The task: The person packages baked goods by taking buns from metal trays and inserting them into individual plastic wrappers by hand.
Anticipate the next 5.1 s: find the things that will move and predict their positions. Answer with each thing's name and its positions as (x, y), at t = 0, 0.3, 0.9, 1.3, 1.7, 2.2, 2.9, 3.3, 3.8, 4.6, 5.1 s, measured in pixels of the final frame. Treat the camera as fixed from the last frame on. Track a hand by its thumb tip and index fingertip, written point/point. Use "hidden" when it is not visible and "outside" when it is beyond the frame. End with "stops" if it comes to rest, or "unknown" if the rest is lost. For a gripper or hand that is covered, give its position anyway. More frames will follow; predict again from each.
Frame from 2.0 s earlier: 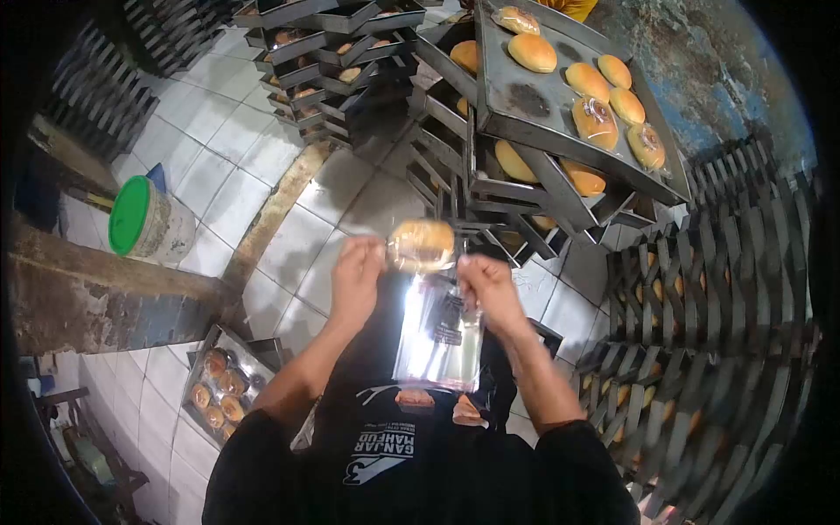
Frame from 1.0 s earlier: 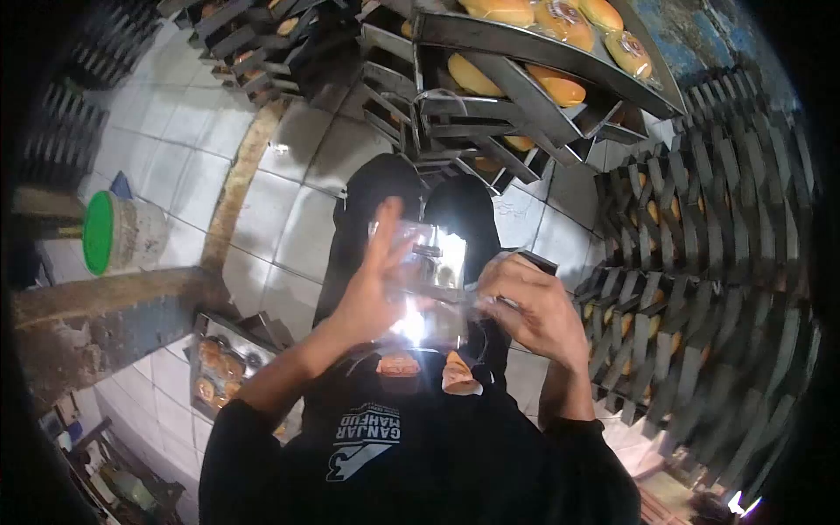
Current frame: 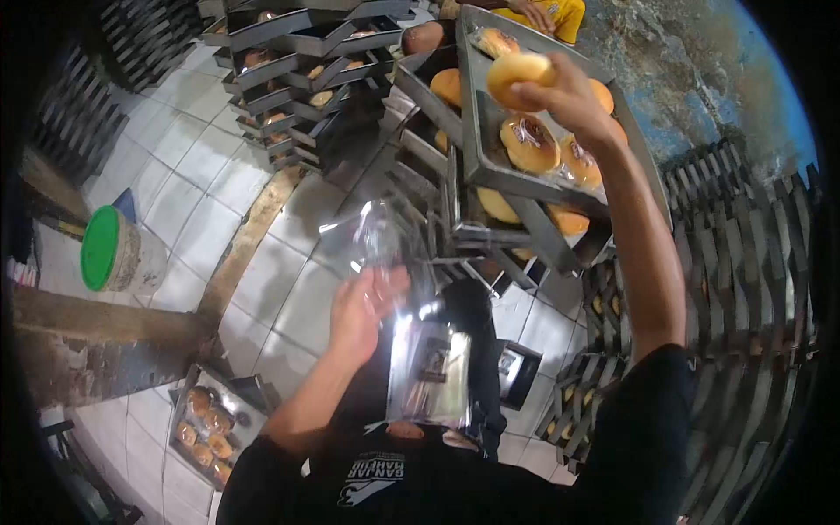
golden bun: (518, 79) (415, 320) (403, 295) (391, 266) (376, 260) (389, 281) (403, 331) (398, 318) (555, 100) stops
clear plastic wrapper: (370, 247) (376, 231) (386, 278) (388, 260) (374, 266) (385, 280) (404, 319) (398, 318) (555, 100) stops
left hand: (368, 271)/(383, 275) (371, 229)/(384, 234) (397, 309)/(399, 285) (358, 255)/(407, 251) (328, 252)/(384, 244) (341, 259)/(382, 254) (385, 280)/(398, 291) (361, 318)/(364, 331) (360, 440)/(351, 303) unknown
right hand: (519, 87)/(531, 70) (435, 324)/(450, 289) (409, 343)/(399, 313) (417, 341)/(411, 326) (392, 369)/(400, 361) (385, 377)/(402, 377) (436, 306)/(438, 312) (431, 333)/(425, 347) (560, 258)/(580, 233) (713, 519)/(732, 501) (710, 512)/(732, 491)

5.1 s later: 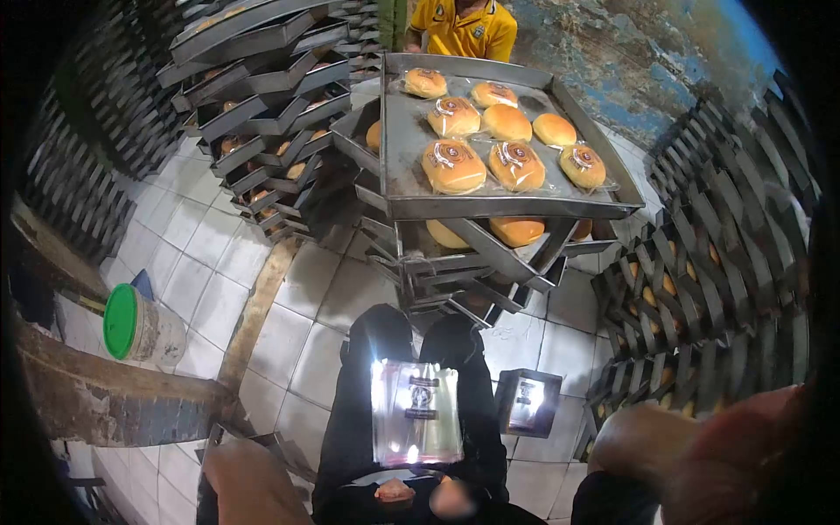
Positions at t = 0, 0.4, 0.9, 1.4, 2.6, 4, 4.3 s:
golden bun: (507, 123) (507, 123) (507, 123) (507, 123) (507, 123) (350, 345) (338, 331)
clear plastic wrapper: hidden hidden hidden hidden (406, 407) (350, 317) (342, 337)

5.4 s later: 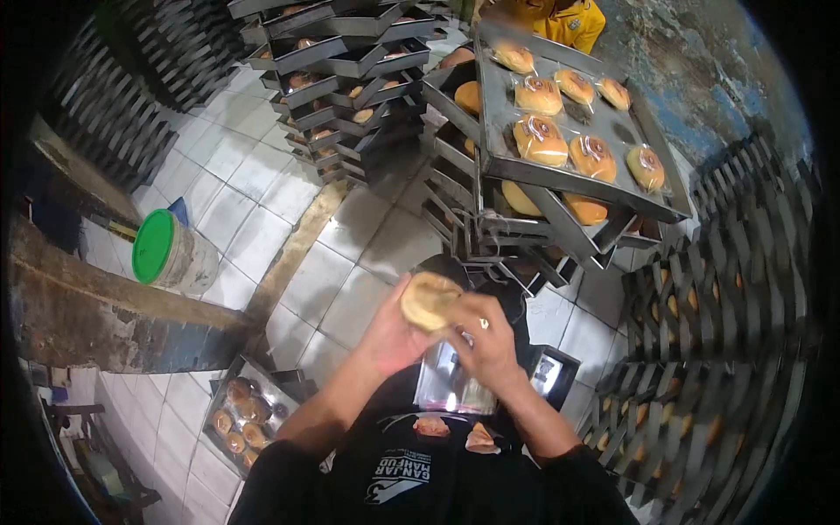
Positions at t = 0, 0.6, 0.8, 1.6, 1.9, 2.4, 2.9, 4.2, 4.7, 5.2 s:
golden bun: (429, 301) (440, 295) (431, 302) (593, 100) (593, 100) (593, 100) (593, 100) (593, 100) hidden hidden
clear plastic wrapper: (430, 302) (440, 277) (431, 300) (593, 100) (593, 100) (593, 100) (593, 100) (593, 100) hidden hidden
golden bun: (585, 209) (585, 209) (585, 209) (585, 209) (585, 209) (579, 198) (473, 311) (443, 259) (435, 300) (436, 288)
clear plastic wrapper: hidden hidden hidden (464, 358) (478, 295) (446, 272) (448, 227) (442, 261) (437, 297) (437, 284)
left hand: (392, 268)/(429, 270) (400, 254)/(407, 270) (396, 303)/(401, 317) (454, 371)/(471, 353) (458, 326)/(464, 332) (429, 291)/(441, 297) (448, 245)/(452, 246) (395, 242)/(443, 239) (407, 275)/(431, 273) (401, 276)/(406, 287)
right hand: (447, 325)/(455, 306) (474, 257)/(476, 283) (463, 313)/(461, 329) (497, 366)/(502, 346) (619, 221)/(621, 221) (575, 195)/(596, 187) (480, 334)/(483, 321) (430, 368)/(434, 365) (469, 298)/(468, 287) (478, 286)/(481, 307)

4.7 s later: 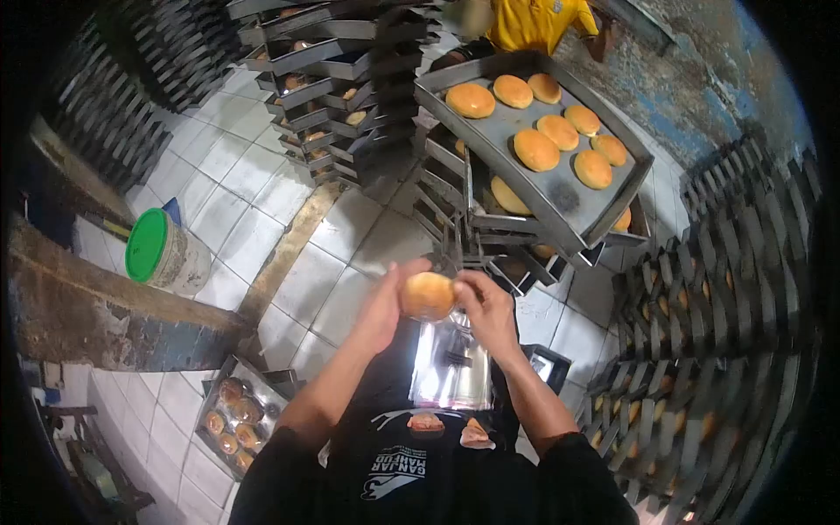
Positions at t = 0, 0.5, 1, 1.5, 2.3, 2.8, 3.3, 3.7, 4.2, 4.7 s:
golden bun: (427, 295) (426, 284) (497, 275) (582, 203) stops
clear plastic wrapper: (428, 293) (428, 280) (496, 276) (582, 203) stops
golden bun: (535, 148) (535, 148) (535, 148) (535, 148) (547, 169) (464, 279) (413, 281) (417, 248) (395, 244) (431, 293)
clear plastic wrapper: hidden hidden hidden (460, 350) (408, 248) (424, 212) (396, 248) (413, 248) (395, 246) (433, 285)
left hand: (399, 271)/(422, 269) (393, 271)/(398, 282) (449, 286)/(445, 270) (449, 359)/(461, 346) (396, 274)/(408, 277) (419, 225)/(423, 231) (406, 254)/(430, 251) (387, 235)/(416, 228) (358, 230)/(400, 223) (407, 261)/(420, 261)
right hand: (459, 292)/(458, 282) (468, 280)/(472, 301) (510, 301)/(528, 272) (491, 365)/(493, 338) (546, 176)/(553, 156) (475, 303)/(486, 268) (423, 320)/(417, 285) (429, 331)/(420, 309) (428, 396)/(423, 385) (462, 270)/(460, 273)

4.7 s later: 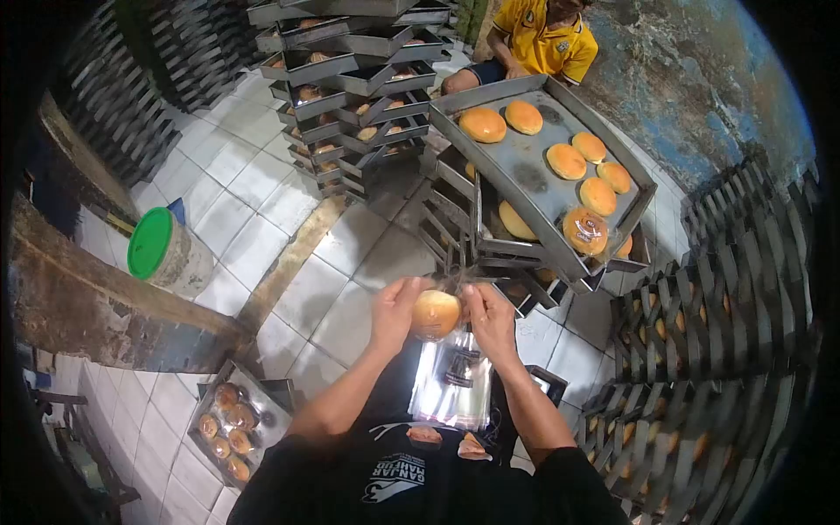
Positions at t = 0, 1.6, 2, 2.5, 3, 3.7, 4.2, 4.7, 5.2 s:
golden bun: (436, 312) (534, 169) stops
clear plastic wrapper: (437, 304) (534, 169) stops
golden bun: (482, 125) (482, 125) (482, 125) (487, 151) (435, 295) (435, 256) (395, 257) (419, 275) (430, 312)
clear plastic wrapper: hidden (418, 292) (395, 265) (390, 225) (426, 266) (427, 256) (394, 259) (418, 278) (430, 308)
left hand: (415, 280)/(427, 282) (402, 298)/(407, 303) (378, 284)/(387, 283) (377, 238)/(388, 240) (425, 264)/(442, 267) (425, 258)/(449, 250) (366, 244)/(405, 237) (381, 262)/(416, 258) (407, 278)/(431, 277)
right hand: (468, 292)/(466, 294) (536, 360)/(538, 336) (480, 108)/(491, 106) (477, 157)/(489, 137) (432, 317)/(445, 289) (452, 295)/(439, 261) (435, 355)/(438, 351) (418, 339)/(437, 345) (462, 300)/(462, 295)

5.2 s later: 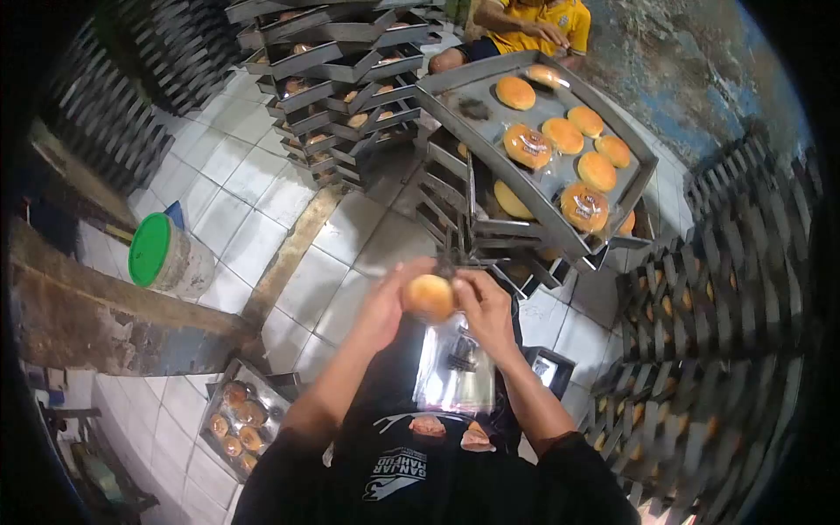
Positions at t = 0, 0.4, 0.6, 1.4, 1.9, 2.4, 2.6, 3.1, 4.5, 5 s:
golden bun: (428, 298) (434, 300) (426, 298) (481, 101) stops
clear plastic wrapper: (428, 294) (436, 280) (426, 297) (481, 101) stops
golden bun: (596, 171) (596, 171) (596, 171) (596, 171) (596, 171) (596, 171) (596, 171) (588, 171) (411, 280) (428, 268)
clear plastic wrapper: hidden hidden hidden (457, 359) (477, 346) (459, 269) (432, 250) (418, 239) (401, 228) (408, 233)
left hand: (400, 265)/(426, 263) (398, 255)/(402, 269) (393, 300)/(395, 303) (443, 359)/(455, 344) (450, 375)/(455, 355) (441, 296)/(444, 303) (432, 279)/(438, 285) (413, 261)/(422, 265) (389, 250)/(426, 248) (389, 251)/(437, 241)
right hand: (458, 285)/(458, 279) (474, 248)/(469, 269) (462, 302)/(462, 321) (477, 360)/(486, 322) (518, 330)/(515, 323) (534, 352)/(540, 350) (641, 203)/(632, 221) (583, 178)/(590, 157) (428, 315)/(418, 285) (429, 301)/(420, 277)

